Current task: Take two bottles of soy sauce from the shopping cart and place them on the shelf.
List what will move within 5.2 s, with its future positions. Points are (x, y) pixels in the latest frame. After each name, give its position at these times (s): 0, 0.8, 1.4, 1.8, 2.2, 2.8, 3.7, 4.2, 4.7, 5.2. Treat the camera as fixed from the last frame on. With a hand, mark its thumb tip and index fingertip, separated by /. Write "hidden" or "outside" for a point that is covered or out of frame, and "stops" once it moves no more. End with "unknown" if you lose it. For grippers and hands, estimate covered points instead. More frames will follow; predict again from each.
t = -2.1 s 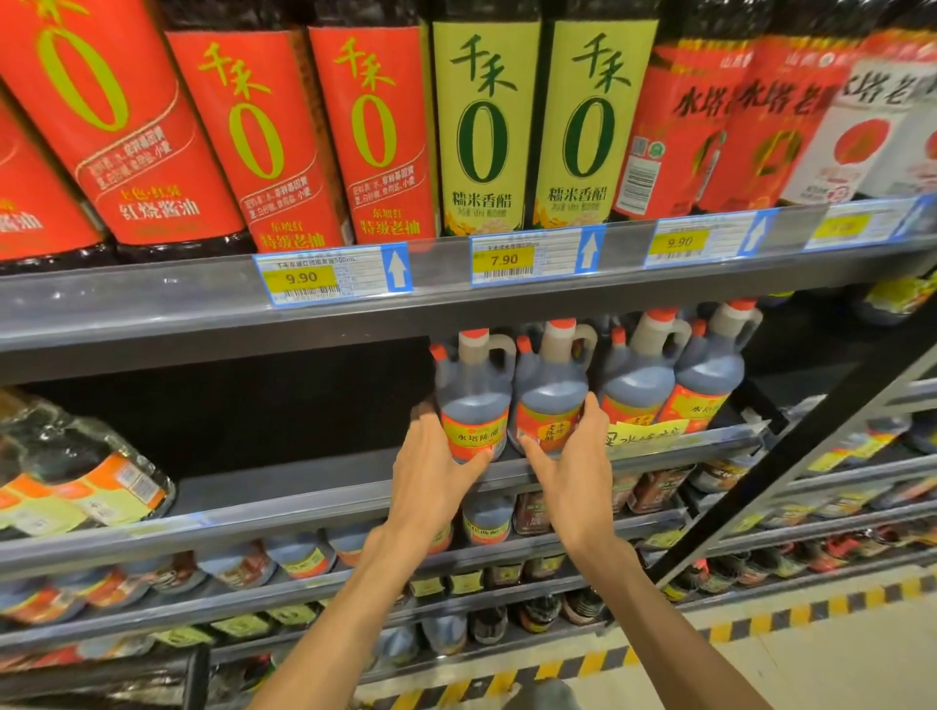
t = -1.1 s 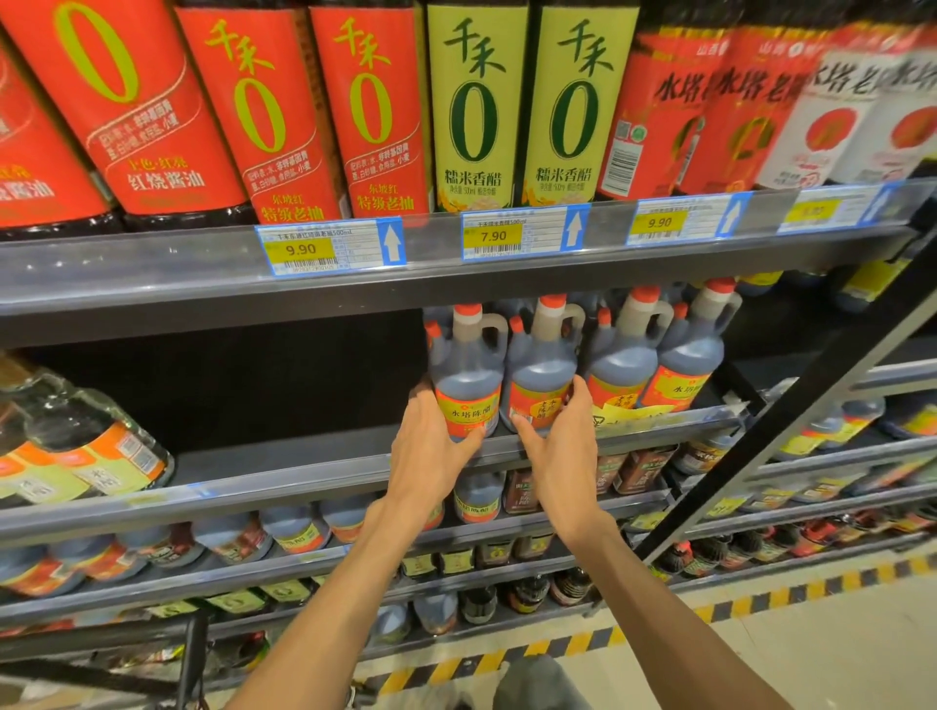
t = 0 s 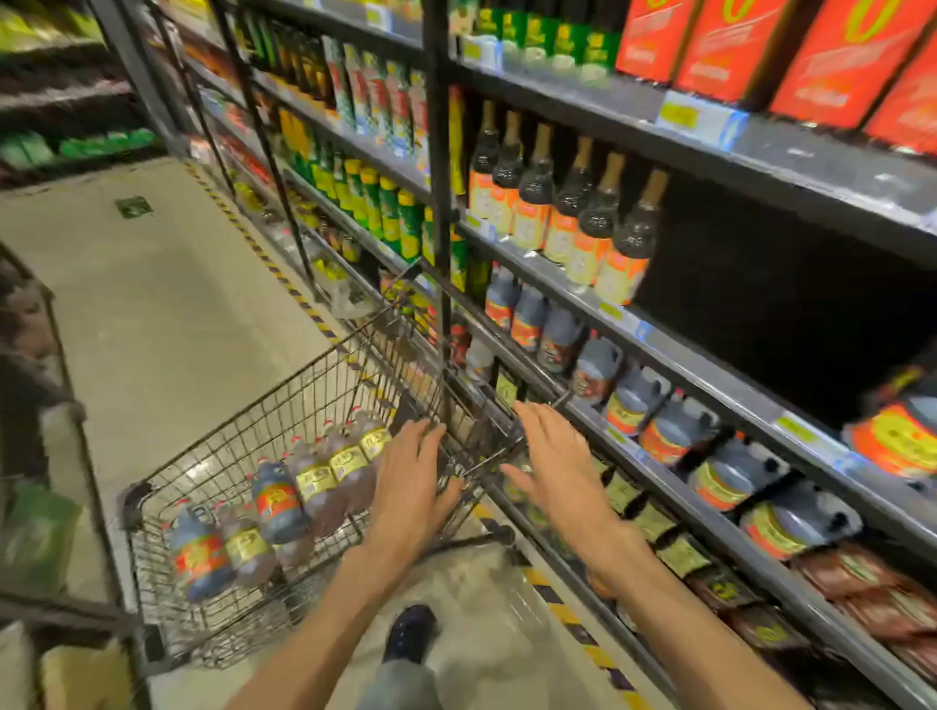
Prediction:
dark soy sauce jug with red label: (196, 553) (196, 553) (197, 549) (198, 554) (209, 541) (205, 541) (230, 425) (405, 365) (646, 433) (765, 332)
dark soy sauce jug with red label: (277, 502) (277, 502) (277, 502) (273, 499) (275, 501) (273, 508) (317, 420) (485, 392) (739, 500) (812, 453)
left hand: (460, 481)/(437, 430) (220, 549)/(192, 564) (232, 547)/(176, 565) (239, 556)/(177, 567) (241, 532)/(188, 557) (240, 528)/(186, 559) (251, 439)/(221, 431) (417, 404)/(400, 350) (655, 497)/(641, 420) (778, 384)/(753, 320)
right hand: (500, 468)/(519, 404) (263, 495)/(275, 458) (273, 503)/(273, 483) (249, 510)/(281, 481) (253, 522)/(285, 481) (240, 521)/(284, 496) (277, 437)/(316, 417) (441, 395)/(488, 379) (703, 493)/(768, 504) (788, 429)/(843, 447)

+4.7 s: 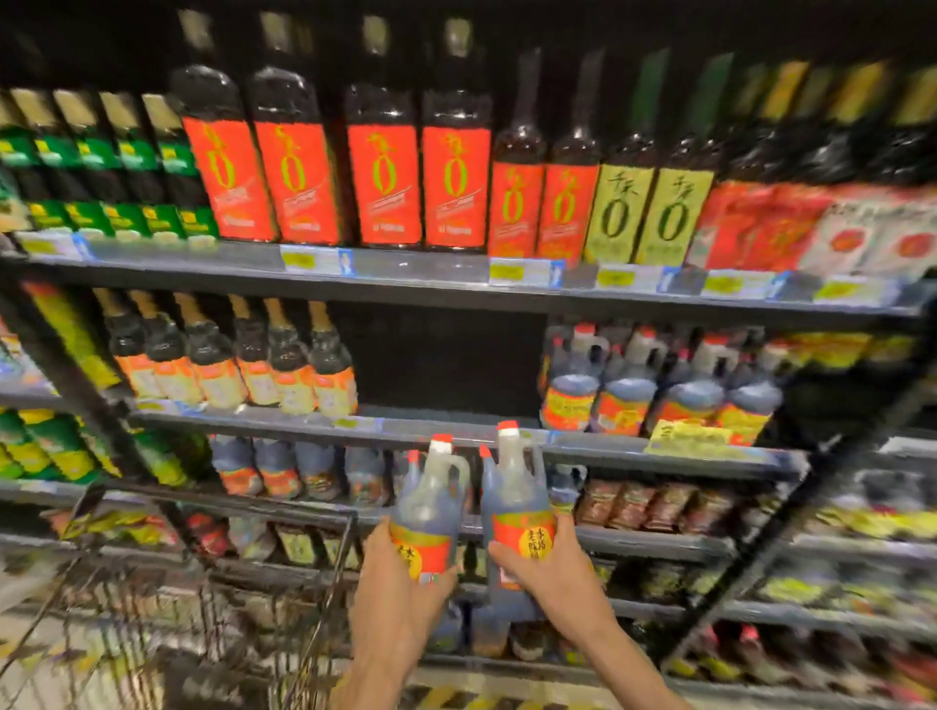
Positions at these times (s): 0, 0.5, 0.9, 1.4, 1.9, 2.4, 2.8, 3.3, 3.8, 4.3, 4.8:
dark soy sauce jug with red label: (427, 523) (460, 382) (480, 346) (507, 359) (515, 360) (511, 361) hidden hidden hidden hidden hidden
dark soy sauce jug with red label: (517, 523) (534, 444) (523, 411) (539, 416) (535, 425) (521, 394) (503, 360) (508, 373) stops
left hand: (463, 576)/(417, 516) (488, 421)/(448, 382) (507, 370)/(469, 338) (524, 387)/(508, 343) (520, 386)/(504, 351) (501, 381)/(494, 351) (483, 370)/(489, 354) (503, 389)/(499, 356) (515, 392)/(503, 357) (515, 396)/(505, 370) (514, 402)/(500, 383)
right hand: (490, 545)/(532, 513) (511, 450)/(545, 437) (503, 416)/(538, 404) (515, 425)/(557, 411) (509, 444)/(555, 421) (494, 418)/(544, 390) (481, 373)/(521, 365) (495, 416)/(534, 383) (527, 441)/(549, 414) (528, 442)/(544, 417) (521, 449)/(530, 423)

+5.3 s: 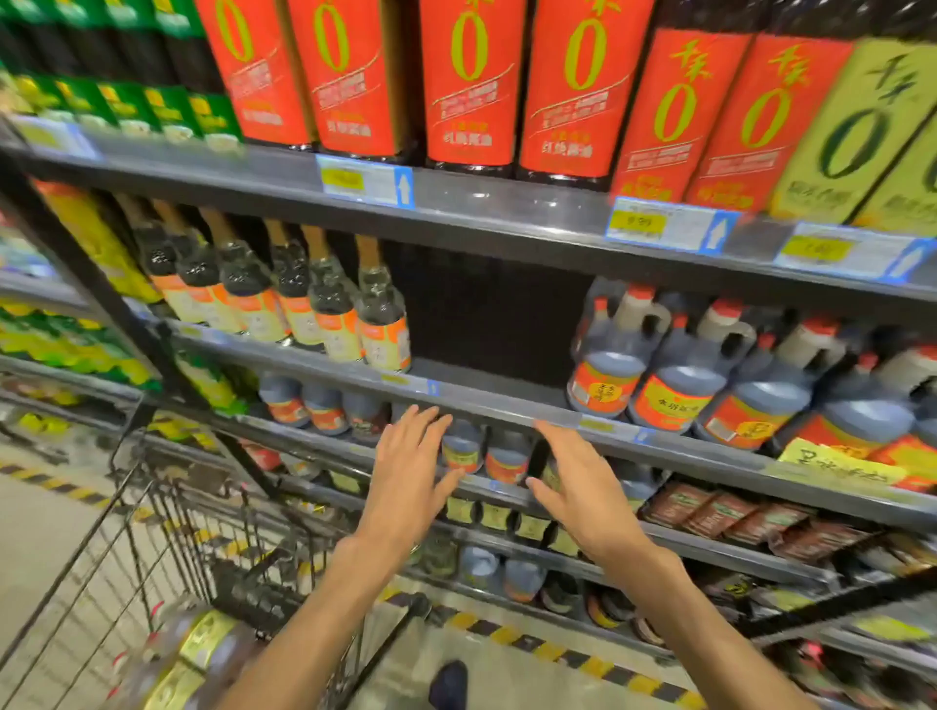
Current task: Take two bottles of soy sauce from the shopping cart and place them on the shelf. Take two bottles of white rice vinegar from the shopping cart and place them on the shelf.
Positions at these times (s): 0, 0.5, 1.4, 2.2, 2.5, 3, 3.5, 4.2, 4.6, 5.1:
white rice vinegar jug with yellow label: hidden hidden outside outside outside outside (78, 605) (441, 368) (478, 310) (467, 309)
white rice vinegar jug with yellow label: hidden hidden outside (138, 708) outside outside (236, 551) (516, 419) (504, 380) (503, 328)
left hand: (464, 467)/(447, 417) outside outside outside outside outside (160, 625)/(114, 585) (471, 391)/(446, 355) (492, 342)/(473, 320) (477, 335)/(446, 297)
right hand: (529, 475)/(537, 416) (228, 681)/(203, 599) outside/(119, 690) outside/(182, 689) outside outside (227, 618)/(253, 540) (496, 427)/(515, 413) (486, 395)/(508, 386) (479, 339)/(518, 335)

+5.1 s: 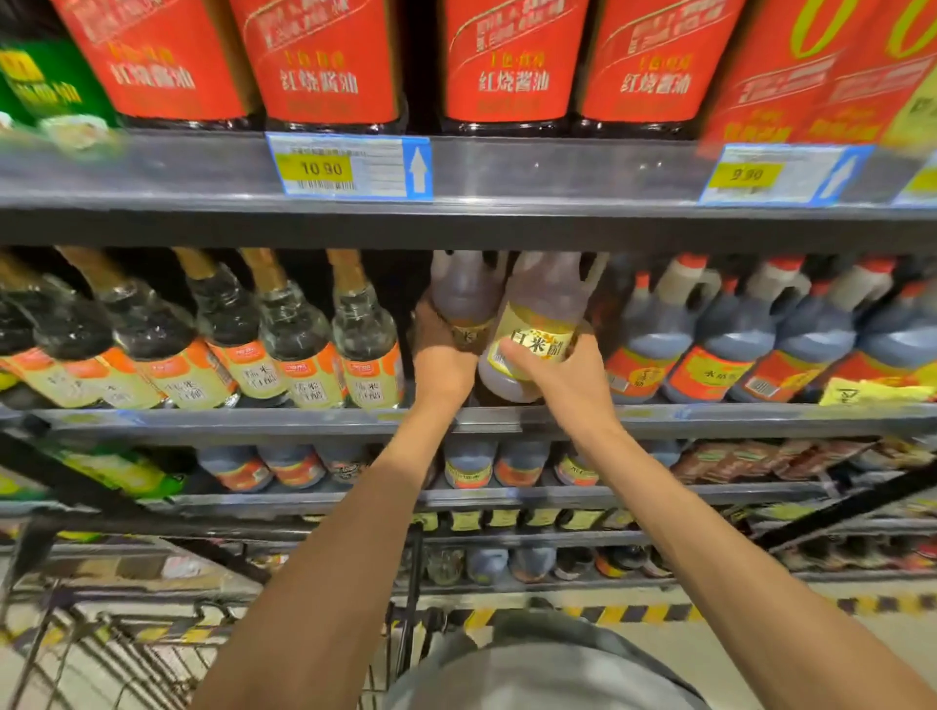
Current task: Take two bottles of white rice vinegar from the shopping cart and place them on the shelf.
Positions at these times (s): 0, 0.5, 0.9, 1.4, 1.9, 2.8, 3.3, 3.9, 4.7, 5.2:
white rice vinegar jug with yellow label: (464, 310) (459, 292) (456, 254) (455, 223) (456, 228) (468, 254) stops
white rice vinegar jug with yellow label: (534, 329) (526, 293) (516, 257) (513, 224) (513, 230) (524, 255) stops
left hand: (484, 340)/(433, 299) (481, 329)/(427, 298) (473, 287)/(432, 265) (469, 265)/(436, 247) (469, 267)/(435, 246) (484, 378)/(463, 349) outside outside outside outside
right hand: (505, 348)/(542, 332) (496, 321)/(554, 286) (490, 291)/(537, 257) (489, 269)/(532, 257) (493, 267)/(532, 254) (501, 387)/(525, 318) (321, 676)/(270, 592) outside outside outside

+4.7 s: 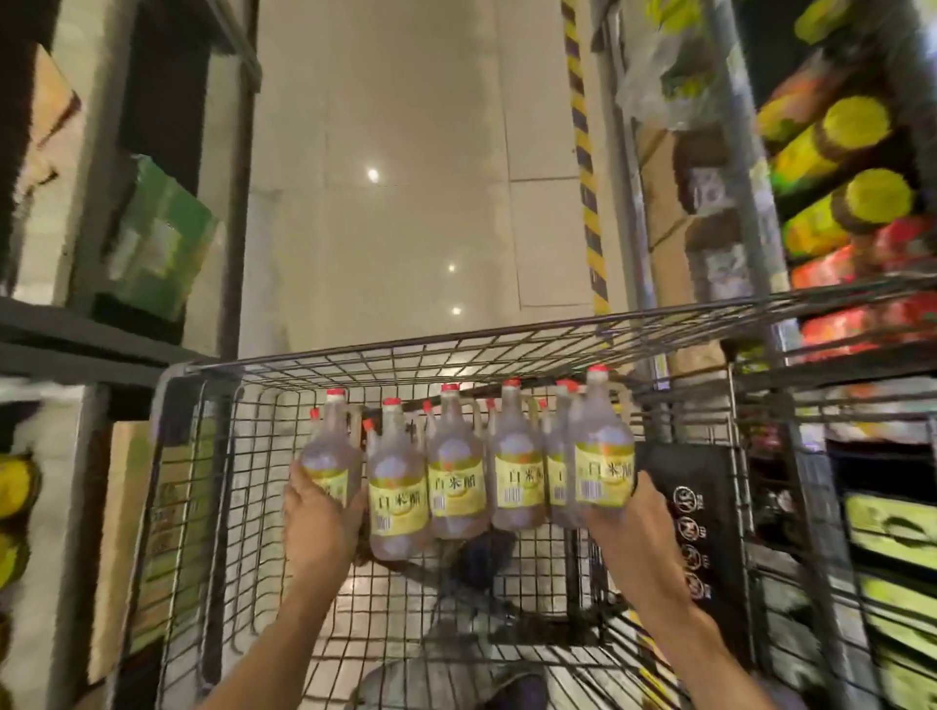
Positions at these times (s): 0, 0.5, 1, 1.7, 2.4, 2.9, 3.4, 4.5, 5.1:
white rice vinegar jug with yellow label: (331, 466) (337, 482) (431, 502) hidden hidden hidden hidden hidden hidden
white rice vinegar jug with yellow label: (602, 451) (596, 445) (626, 514) hidden hidden hidden hidden hidden hidden
left hand: (366, 489)/(290, 469) (373, 511)/(311, 500) (480, 561)/(415, 523) unknown
right hand: (571, 489)/(610, 482) (542, 484)/(578, 485) (576, 540)/(621, 535) unknown

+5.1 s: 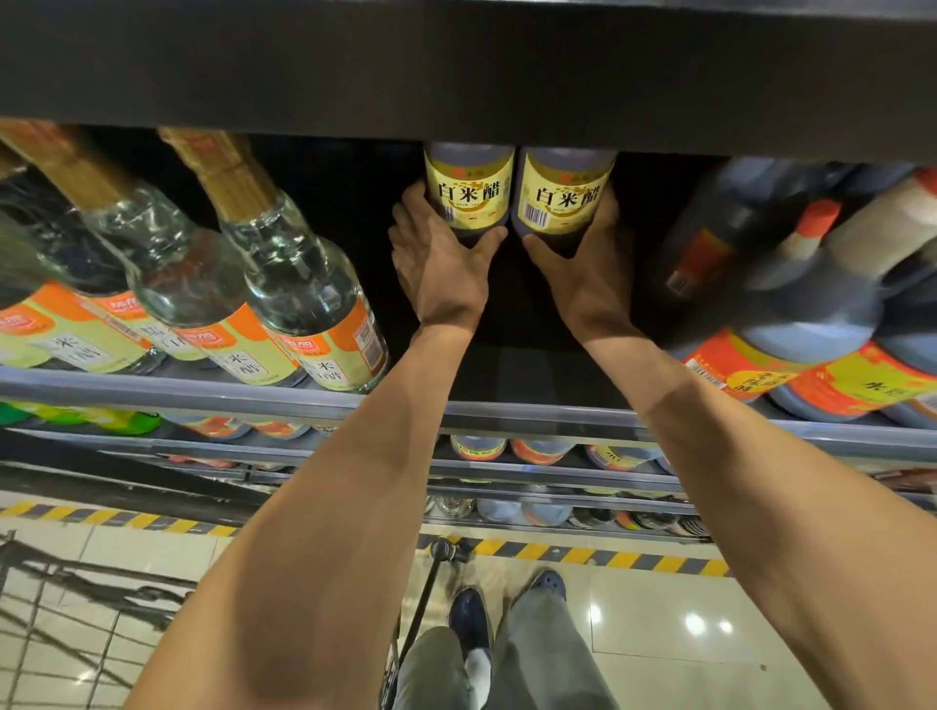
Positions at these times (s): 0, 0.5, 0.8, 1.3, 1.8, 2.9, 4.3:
left hand: (502, 228)/(417, 189) (485, 294)/(436, 229) (476, 336)/(450, 278) (318, 690)/(252, 635) outside outside outside
right hand: (527, 238)/(603, 183) (525, 305)/(592, 230) (528, 351)/(570, 276) (419, 617)/(369, 511) outside outside outside

